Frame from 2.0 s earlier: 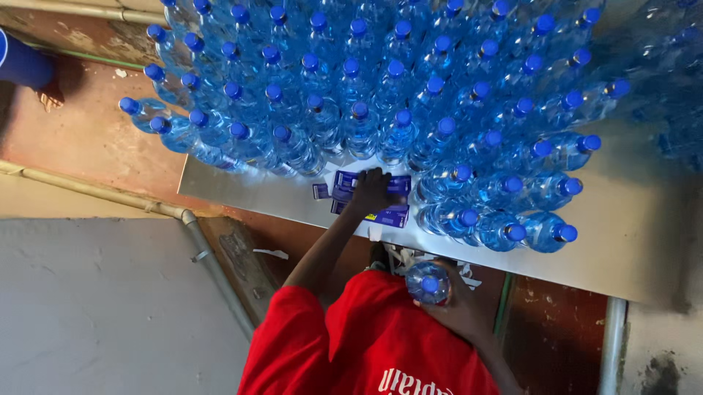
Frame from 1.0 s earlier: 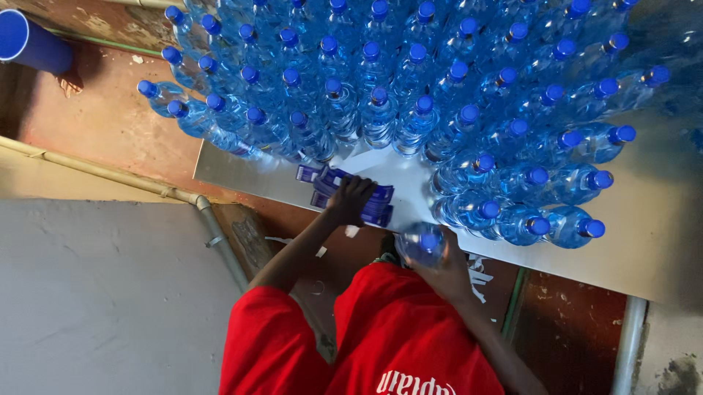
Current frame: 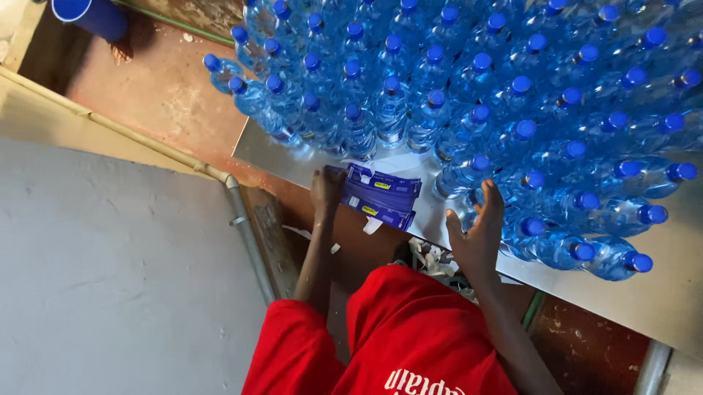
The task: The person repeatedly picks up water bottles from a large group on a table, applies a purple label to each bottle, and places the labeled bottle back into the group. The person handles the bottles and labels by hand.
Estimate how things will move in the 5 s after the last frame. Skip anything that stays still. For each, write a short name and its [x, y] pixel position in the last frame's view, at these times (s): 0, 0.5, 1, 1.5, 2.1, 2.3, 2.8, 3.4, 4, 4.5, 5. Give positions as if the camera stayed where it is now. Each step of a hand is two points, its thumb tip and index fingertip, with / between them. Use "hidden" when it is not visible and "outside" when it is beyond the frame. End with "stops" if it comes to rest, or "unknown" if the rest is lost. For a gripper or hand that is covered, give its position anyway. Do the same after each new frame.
purple label: hidden [368, 176] [365, 172] [436, 232] [571, 292] [583, 309] [678, 316] outside outside outside outside
left hand: [350, 171]/[333, 174] [338, 170]/[341, 164] [340, 171]/[337, 181] [442, 214]/[434, 200] [611, 290]/[606, 271] [642, 303]/[627, 299] outside outside outside outside [601, 366]/[604, 373]
right hand: [449, 218]/[486, 188] [447, 231]/[472, 201] [427, 236]/[445, 207] [462, 228]/[453, 228] [626, 301]/[601, 305] [651, 323]/[623, 324] [688, 329]/[663, 327] outside outside outside outside

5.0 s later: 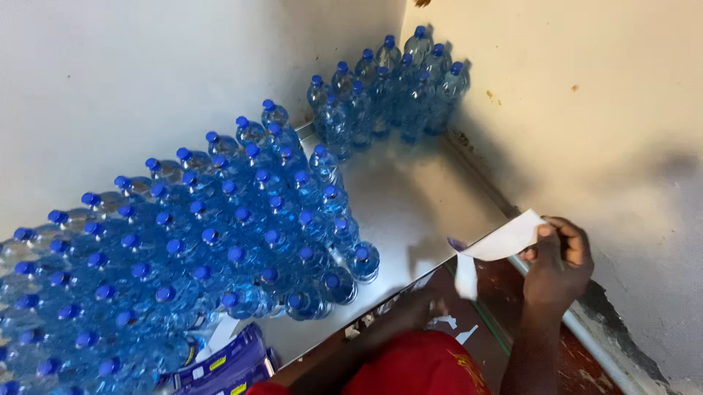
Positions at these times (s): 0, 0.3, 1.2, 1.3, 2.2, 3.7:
purple label: [497, 244] [465, 239] [424, 228] [408, 222] [461, 212] [435, 198]
white backing paper strip: hidden [447, 248] [468, 259] [466, 281] hidden hidden
left hand: [439, 317]/[445, 319] [458, 263]/[454, 243] [382, 212]/[388, 210] [367, 206]/[375, 204] [456, 258]/[458, 244] [430, 199]/[409, 202]
right hand: [546, 231]/[545, 228] [495, 254]/[495, 238] [476, 266]/[474, 270] [475, 283]/[475, 285] [474, 235]/[464, 230] [449, 196]/[455, 195]

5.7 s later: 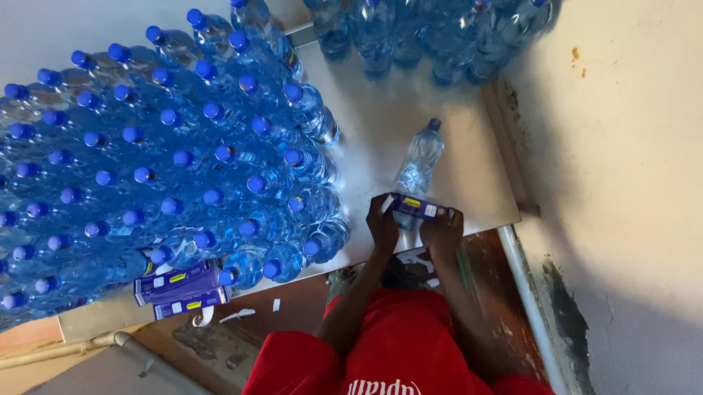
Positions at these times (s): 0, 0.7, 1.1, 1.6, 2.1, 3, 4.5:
water bottle with blue cap: [417, 172] [417, 172] [417, 172] [417, 172] [431, 172] [426, 185] [335, 135]
left hand: [386, 195]/[388, 191] [395, 191]/[396, 200] [399, 191]/[398, 204] [399, 189]/[401, 199] [400, 188]/[404, 194] [400, 201]/[398, 209] [301, 298]/[297, 297]
right hand: [440, 207]/[438, 209] [452, 207]/[458, 212] [459, 205]/[458, 209] [457, 206]/[456, 210] [444, 202]/[442, 206] [420, 174]/[427, 155] [323, 144]/[356, 99]

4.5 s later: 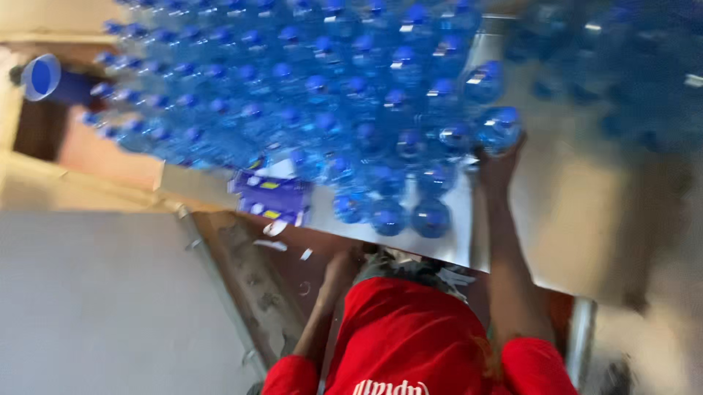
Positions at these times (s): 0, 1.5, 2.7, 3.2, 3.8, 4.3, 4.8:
purple label: hidden [290, 207] [476, 235] [522, 254] [563, 268] outside [559, 285]
left hand: [363, 260]/[359, 257] [289, 208]/[277, 179] [475, 250]/[476, 227] [521, 289]/[530, 225] [530, 230]/[528, 234] [495, 317]/[502, 306] [581, 321]/[570, 323]
right hand: [474, 134]/[533, 108] [354, 226]/[354, 193] [498, 240]/[490, 239] [523, 270]/[520, 268] [562, 293]/[563, 289] outside [590, 350]/[608, 324]

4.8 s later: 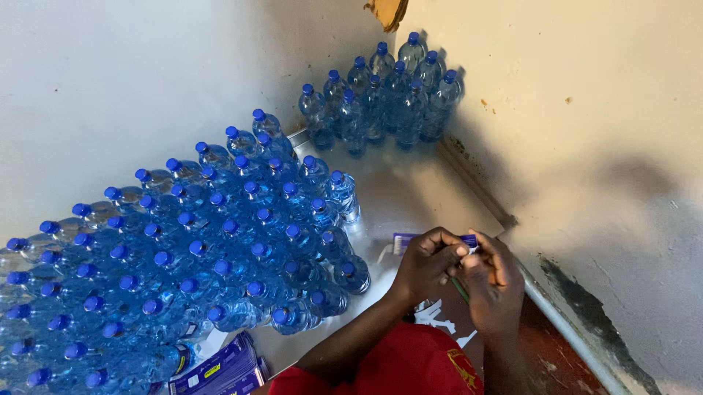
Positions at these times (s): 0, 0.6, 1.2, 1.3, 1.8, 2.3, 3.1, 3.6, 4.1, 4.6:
purple label: [435, 241] [430, 223] [463, 230] [474, 223] [484, 211] [483, 201] [507, 231] [471, 248] [423, 237] [424, 249]
water bottle with blue cap: hidden hidden hidden hidden hidden hidden [415, 116] [412, 196] [417, 213] [417, 213]
left hand: [464, 251]/[464, 258] [392, 210]/[395, 214] [440, 218]/[446, 221] [444, 211]/[452, 215] [462, 202]/[471, 209] [485, 269]/[487, 232] [435, 115]/[393, 105] [425, 182]/[403, 186] [418, 233]/[407, 230] [400, 240]/[400, 241]
right hand: [473, 259]/[471, 239] [491, 260]/[483, 271] [435, 262]/[462, 227] [439, 241]/[429, 219] [417, 246]/[443, 210] [506, 256]/[516, 226] [531, 238]/[534, 227] [488, 234]/[493, 232] [434, 232]/[443, 234] [447, 239]/[455, 239]

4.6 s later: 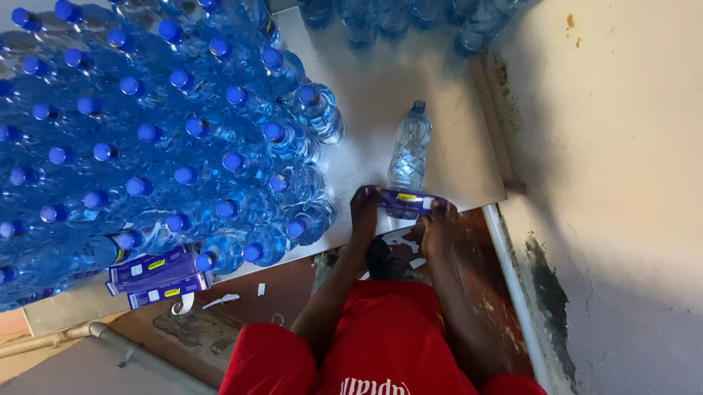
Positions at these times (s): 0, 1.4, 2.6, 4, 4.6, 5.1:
purple label: [405, 202] [391, 193] [393, 218] hidden hidden hidden
water bottle with blue cap: [409, 159] [398, 159] [410, 185] [321, 170] stops
purple label: hidden hidden hidden [141, 273] [143, 273] [175, 309]
left hand: [380, 184]/[381, 185] [369, 174]/[373, 179] [379, 184]/[380, 185] [188, 253]/[163, 252] [174, 257]/[165, 261] [150, 314]/[156, 317]
right hand: [437, 198]/[446, 198] [414, 190]/[413, 189] [410, 161]/[424, 161] [335, 184]/[356, 152] [378, 194]/[385, 176] [286, 285]/[277, 257]

